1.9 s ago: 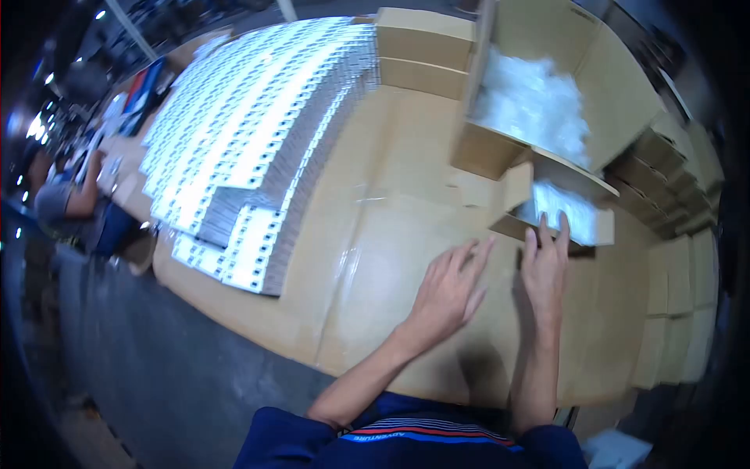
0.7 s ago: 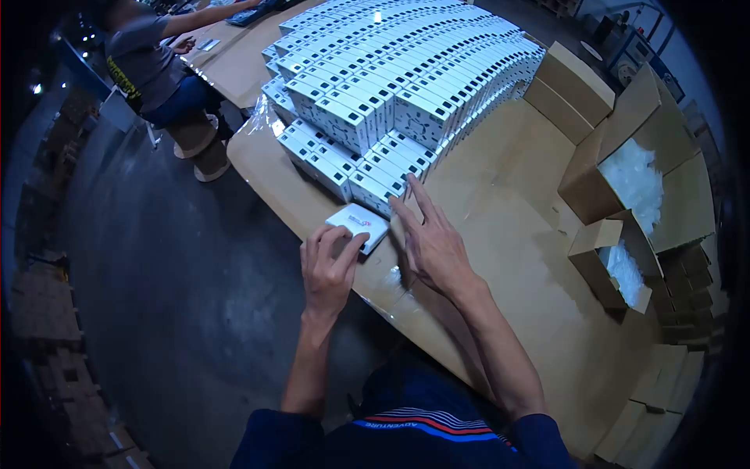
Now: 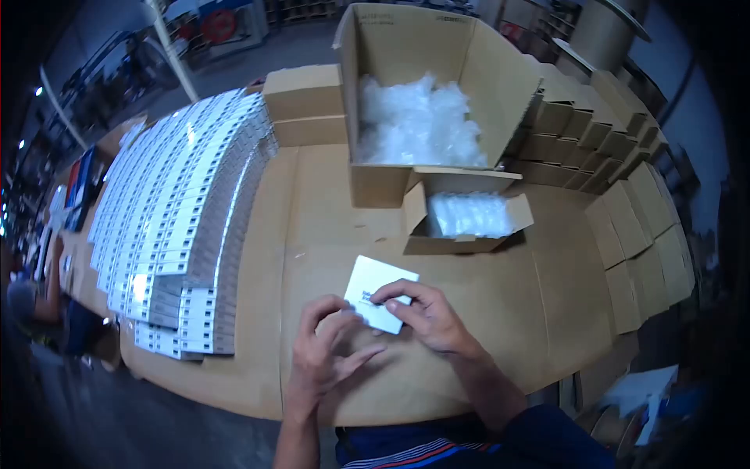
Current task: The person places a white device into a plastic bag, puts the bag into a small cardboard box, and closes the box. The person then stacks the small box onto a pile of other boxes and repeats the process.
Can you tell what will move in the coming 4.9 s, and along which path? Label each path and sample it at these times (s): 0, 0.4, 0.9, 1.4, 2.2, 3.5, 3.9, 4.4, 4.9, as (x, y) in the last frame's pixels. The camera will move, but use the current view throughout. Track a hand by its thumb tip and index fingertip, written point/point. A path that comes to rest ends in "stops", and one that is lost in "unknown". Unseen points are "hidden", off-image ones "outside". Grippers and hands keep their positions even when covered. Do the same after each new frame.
white square device: (380, 293) (507, 136) (477, 116) (498, 169) (467, 341) (478, 330) (503, 316) (450, 345) (441, 350)
clear plastic bag: hidden hidden (440, 98) (450, 188) (434, 375) (428, 337) (423, 355) (421, 364) (424, 362)
left hand: (364, 334)/(356, 317) (439, 137)/(418, 127) (429, 100)/(430, 100) (439, 220)/(423, 189) (432, 328)/(415, 341) (426, 364)/(401, 331) (428, 376)/(410, 360) (428, 378)/(415, 354) (428, 376)/(416, 348)
right hand: (386, 305)/(371, 300) (497, 161)/(493, 146) (451, 124)/(458, 119) (482, 187)/(482, 199) (455, 371)/(458, 365) (459, 354)/(451, 354) (518, 328)/(531, 297) (468, 349)/(493, 324) (454, 340)/(466, 323)

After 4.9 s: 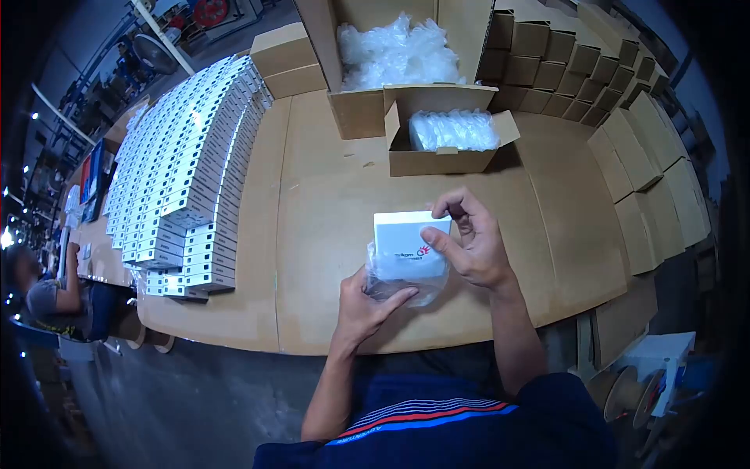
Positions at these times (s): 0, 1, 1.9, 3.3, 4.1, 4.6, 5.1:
white square device: (410, 245) (397, 259) (397, 260) (427, 118) (407, 132) (414, 134) (414, 134)
clear plastic bag: (407, 274) (396, 256) (395, 255) (427, 113) (407, 129) (414, 131) (414, 131)
left hand: (412, 290)/(398, 261) (354, 260)/(369, 241) (373, 252)/(387, 252) (403, 182)/(395, 143) (395, 188)/(385, 144) (210, 236)/(186, 214) (182, 237)/(175, 214)
right hand: (423, 234)/(435, 216) (430, 250)/(429, 243) (442, 244)/(441, 234) (436, 141)/(447, 131) (413, 142)/(419, 143) (281, 195)/(259, 169) (206, 206)/(181, 189)

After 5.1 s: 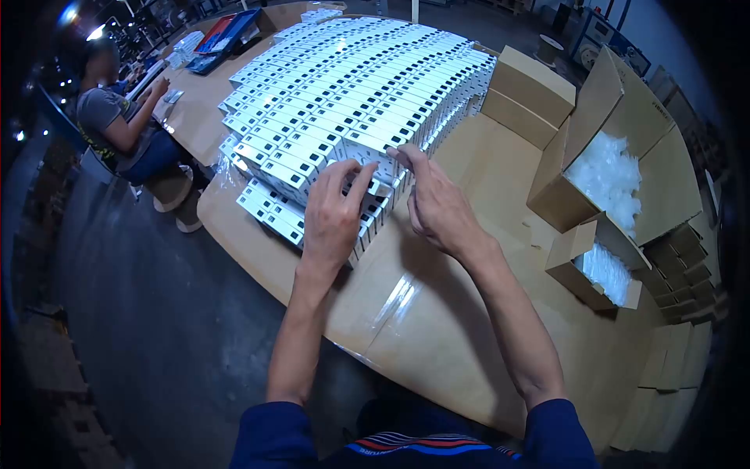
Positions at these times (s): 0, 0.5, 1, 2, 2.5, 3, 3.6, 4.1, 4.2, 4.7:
white square device: (375, 188) (428, 213) (639, 240) (665, 199) (636, 287) (585, 339) (572, 353) (578, 342) (580, 343) (571, 358)
clear plastic bag: hidden hidden hidden (640, 202) (611, 320) (566, 355) (554, 340) (562, 354) (567, 349) (552, 359)
left hand: (354, 194)/(370, 168) (405, 249)/(427, 234) (608, 210)/(613, 200) (637, 206)/(631, 192) (625, 294)/(620, 291) (549, 335)/(565, 316) (555, 320)/(552, 311) (568, 355)/(586, 343) (565, 352)/(567, 348) (571, 323)/(574, 315)
right hand: (414, 189)/(402, 150) (469, 246)/(474, 199) (637, 255)/(633, 247) (658, 209)/(655, 213) (624, 318)/(616, 314) (598, 346)/(586, 345) (562, 366)/(564, 343) (561, 356)/(563, 353) (562, 358)/(565, 355) (560, 370)/(558, 369)

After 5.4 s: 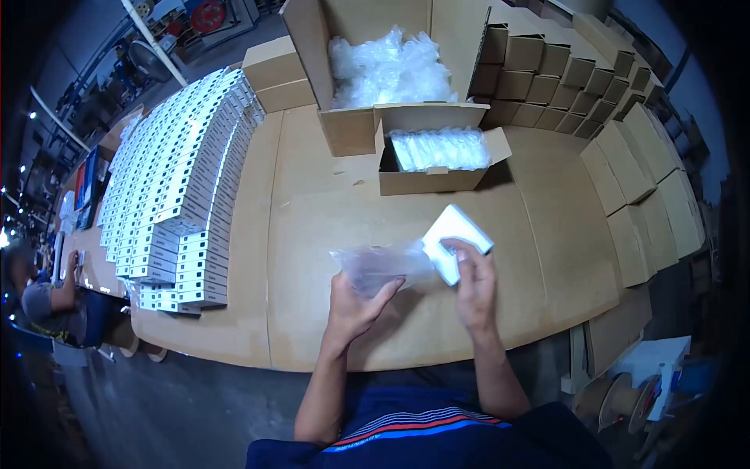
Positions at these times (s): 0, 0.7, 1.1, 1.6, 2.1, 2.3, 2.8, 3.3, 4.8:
white square device: (456, 243) (422, 236) (408, 245) (393, 247) (393, 263) (395, 266) (395, 271) (393, 271) (402, 136)
clear plastic bag: (382, 267) (394, 276) (399, 279) (388, 274) (392, 262) (394, 260) (395, 267) (387, 264) (400, 130)
left hand: (401, 283)/(386, 256) (397, 289)/(386, 263) (392, 282)/(390, 258) (360, 266)/(372, 254) (356, 263)/(358, 234) (354, 263)/(360, 235) (374, 262)/(387, 260) (355, 257)/(376, 258) (378, 190)/(369, 164)
right hand: (458, 253)/(450, 242) (437, 238)/(459, 215) (419, 229)/(430, 220) (421, 258)/(425, 246) (428, 257)/(426, 254) (425, 269)/(427, 243) (412, 271)/(408, 262) (408, 282)/(403, 260) (406, 148)/(417, 137)

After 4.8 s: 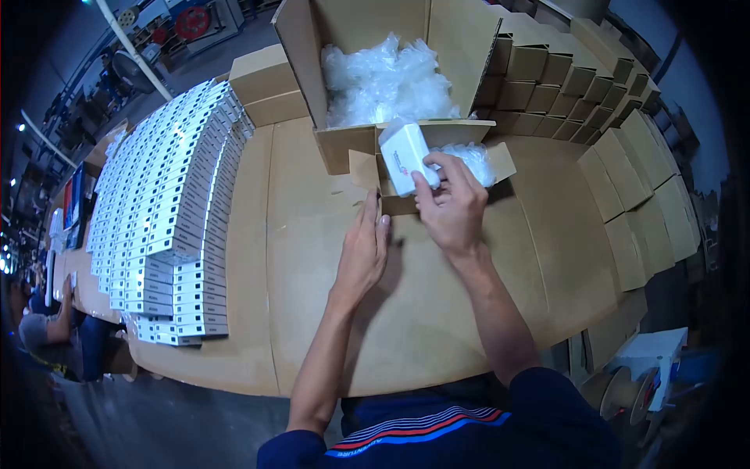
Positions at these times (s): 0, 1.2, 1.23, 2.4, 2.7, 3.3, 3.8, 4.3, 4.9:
white square device: (409, 161) (389, 172) stops
clear plastic bag: (407, 155) (390, 170) stops
white square device: hidden hidden hidden (212, 256) (350, 157) (464, 45) (422, 48) (429, 17) (424, 36)
left hand: (384, 218)/(373, 189) (238, 284)/(232, 267) (226, 285)/(218, 268) (229, 289)/(218, 281) (313, 194)/(303, 178) (409, 82)/(400, 85) (365, 56)/(365, 64) (355, 47)/(357, 42) (374, 17)/(370, 16)
right hand: (415, 176)/(426, 164) (313, 244)/(284, 202) (299, 249)/(268, 209) (220, 284)/(206, 254) (358, 175)/(339, 176) (460, 62)/(450, 50) (407, 70)/(412, 64) (404, 51)/(415, 23) (416, 55)/(415, 44)

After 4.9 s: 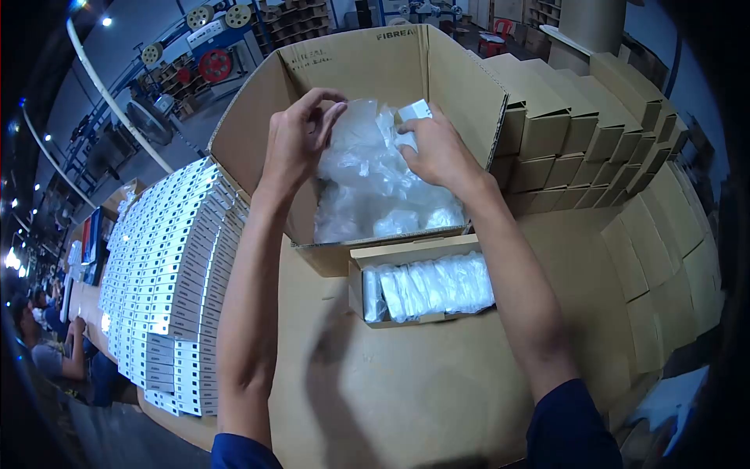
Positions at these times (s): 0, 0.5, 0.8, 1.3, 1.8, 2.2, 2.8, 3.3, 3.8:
white square device: (415, 117) (404, 120) (441, 259) (412, 414) (413, 438) (424, 432) (426, 430) (442, 417) (451, 428)
clear plastic bag: (361, 147) (340, 142) (394, 306) (382, 443) (385, 465) (393, 465) (395, 457) (381, 425) (381, 440)
left hand: (341, 108)/(339, 105) (342, 153)/(353, 159) (349, 312)/(359, 328) (335, 437)/(357, 436) (378, 457)/(366, 454) (378, 453)/(363, 460) (379, 440)/(365, 441) (386, 462)/(367, 412) (392, 460)/(367, 432)
right hand: (404, 145)/(405, 128) (382, 153)/(396, 149) (451, 278)/(431, 307) (419, 435)/(404, 424) (399, 460)/(403, 440) (412, 454)/(418, 435) (409, 452)/(426, 443) (419, 442)/(425, 436) (463, 441)/(499, 415)

